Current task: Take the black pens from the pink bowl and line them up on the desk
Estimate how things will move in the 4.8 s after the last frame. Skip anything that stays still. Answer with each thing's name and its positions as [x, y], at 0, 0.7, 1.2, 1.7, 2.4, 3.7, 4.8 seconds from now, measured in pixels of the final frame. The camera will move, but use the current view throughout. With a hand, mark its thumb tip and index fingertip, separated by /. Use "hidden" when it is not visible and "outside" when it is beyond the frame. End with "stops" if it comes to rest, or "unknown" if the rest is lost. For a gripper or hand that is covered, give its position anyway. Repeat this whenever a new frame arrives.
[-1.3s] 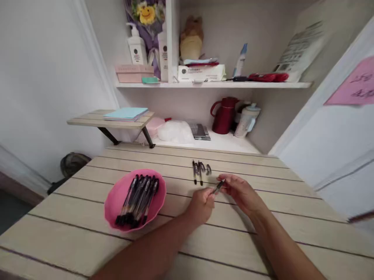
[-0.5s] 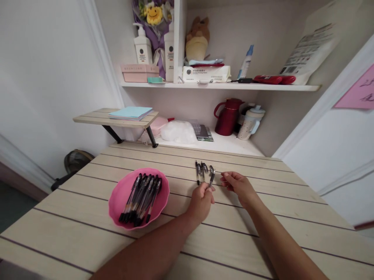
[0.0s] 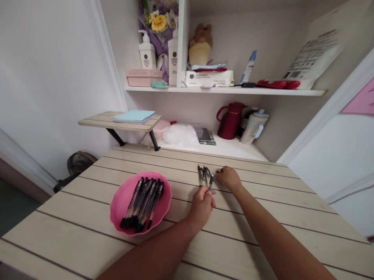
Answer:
black gel pen: [210, 189] [222, 195] [222, 197] [221, 196] [221, 186] hidden hidden
black gel pen: [205, 177] [205, 177] [205, 177] [205, 177] [205, 177] [205, 177] [197, 202]
clear and black pen cap: [219, 171] [241, 177] [239, 181] [230, 188] [236, 181] hidden hidden
left hand: [211, 192]/[215, 194] [220, 201]/[225, 203] [221, 203]/[226, 203] [220, 202]/[226, 207] [215, 191]/[219, 190] [219, 229]/[218, 234] [199, 195]/[202, 198]
right hand: [217, 175]/[219, 174] [240, 177]/[237, 175] [238, 180]/[236, 179] [227, 188]/[224, 187] [235, 184]/[232, 188] [213, 183]/[214, 188] [217, 187]/[219, 194]

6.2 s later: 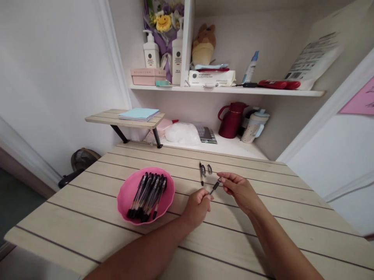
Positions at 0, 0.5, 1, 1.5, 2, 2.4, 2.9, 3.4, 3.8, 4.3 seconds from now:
clear and black pen cap: [210, 169] [210, 169] [210, 169] [210, 169] [210, 169] [210, 169] [210, 169] [212, 166] [231, 171] [221, 180]
right hand: [221, 180]/[218, 175] [221, 178]/[220, 185] [221, 181]/[218, 182] [221, 180]/[221, 184] [220, 182]/[219, 183] [220, 182]/[219, 183] [221, 176]/[217, 178] [210, 170]/[212, 169] [231, 171]/[231, 172] [220, 180]/[218, 176]

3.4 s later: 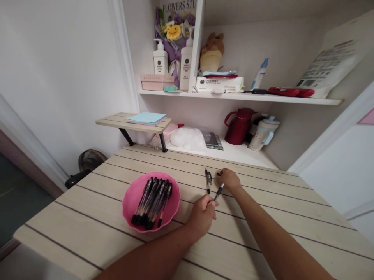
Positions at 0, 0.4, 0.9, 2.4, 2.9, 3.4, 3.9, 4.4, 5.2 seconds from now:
black gel pen: [216, 198] [217, 200] [219, 200] [158, 182] [151, 194] hidden hidden hidden hidden
black gel pen: [207, 181] [207, 181] [207, 181] [207, 181] [207, 181] [207, 179] [196, 200] [200, 202] [218, 211]
clear and black pen cap: [219, 173] [240, 180] [229, 189] [164, 172] hidden hidden hidden hidden hidden
left hand: [213, 204]/[217, 207] [216, 205]/[219, 209] [217, 206]/[220, 211] [155, 188]/[156, 191] [156, 197]/[154, 193] [212, 221]/[215, 215] [200, 197]/[200, 197] [204, 202]/[205, 204] [218, 217]/[223, 222]
right hand: [217, 178]/[219, 176] [241, 180]/[240, 181] [229, 189]/[226, 185] [230, 201]/[228, 204] [227, 202]/[226, 204] [205, 189]/[210, 190] [209, 209]/[213, 216] [211, 183]/[213, 185] [235, 192]/[232, 191]

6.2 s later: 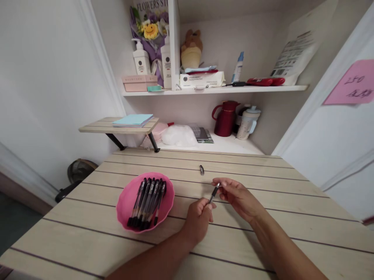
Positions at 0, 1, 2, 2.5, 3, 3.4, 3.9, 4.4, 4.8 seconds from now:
black gel pen: [210, 201] [211, 201] [211, 201] [209, 200] [207, 197] [205, 195] [208, 196] stops
clear and black pen cap: [202, 170] [202, 170] [202, 170] [202, 170] [203, 170] [218, 170] [222, 171] [216, 184] [215, 186]
right hand: [222, 183]/[215, 182] [221, 185]/[216, 186] [219, 186]/[217, 188] [219, 175]/[217, 183] [203, 171]/[204, 172] [218, 170]/[218, 172] [221, 171]/[221, 173] [215, 184]/[212, 180] [214, 190]/[211, 185]

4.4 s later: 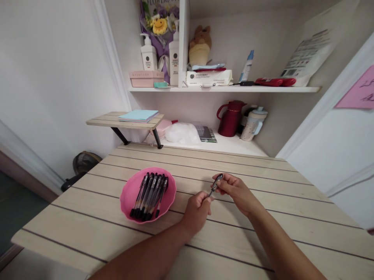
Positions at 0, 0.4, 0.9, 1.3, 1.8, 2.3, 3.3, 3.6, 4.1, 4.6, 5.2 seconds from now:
black gel pen: [210, 194] [211, 194] [210, 196] [210, 195] [174, 185] [145, 191] hidden hidden hidden hidden hidden
clear and black pen cap: [217, 181] [217, 184] [215, 185] [216, 186] [182, 176] hidden hidden hidden hidden hidden hidden
left hand: [209, 200]/[214, 203] [209, 201]/[214, 205] [208, 202]/[214, 206] [208, 201]/[214, 204] [172, 192]/[175, 193] [147, 195]/[148, 192] [184, 183]/[182, 166] [184, 167]/[184, 150] [173, 170]/[172, 149] [170, 172]/[176, 149] [170, 173]/[176, 149]
right hand: [217, 181]/[214, 178] [216, 187]/[213, 183] [213, 188]/[212, 187] [216, 186]/[212, 187] [221, 204]/[220, 210] [214, 212]/[217, 221] [234, 191]/[234, 184] [248, 172]/[254, 164] [247, 172]/[257, 157] [255, 169]/[272, 153] [253, 170]/[268, 154]

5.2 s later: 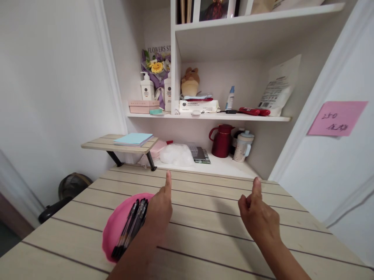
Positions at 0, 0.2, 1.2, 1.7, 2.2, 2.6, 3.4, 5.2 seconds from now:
pink bowl: [130, 228] [130, 228] [135, 227] [139, 222] [144, 205] [141, 199] stops
left hand: [161, 201]/[168, 174] [162, 201]/[168, 175] [112, 211]/[112, 203] [121, 211]/[129, 208] [139, 188]/[141, 189] [144, 183]/[144, 180] [139, 213]/[144, 189] [178, 177]/[179, 196]
right hand: [244, 198]/[255, 181] [243, 197]/[253, 180] [212, 247]/[217, 261] [209, 250]/[214, 264] [203, 242]/[211, 259] [203, 239]/[210, 254] [206, 240]/[212, 254] [242, 186]/[234, 200]

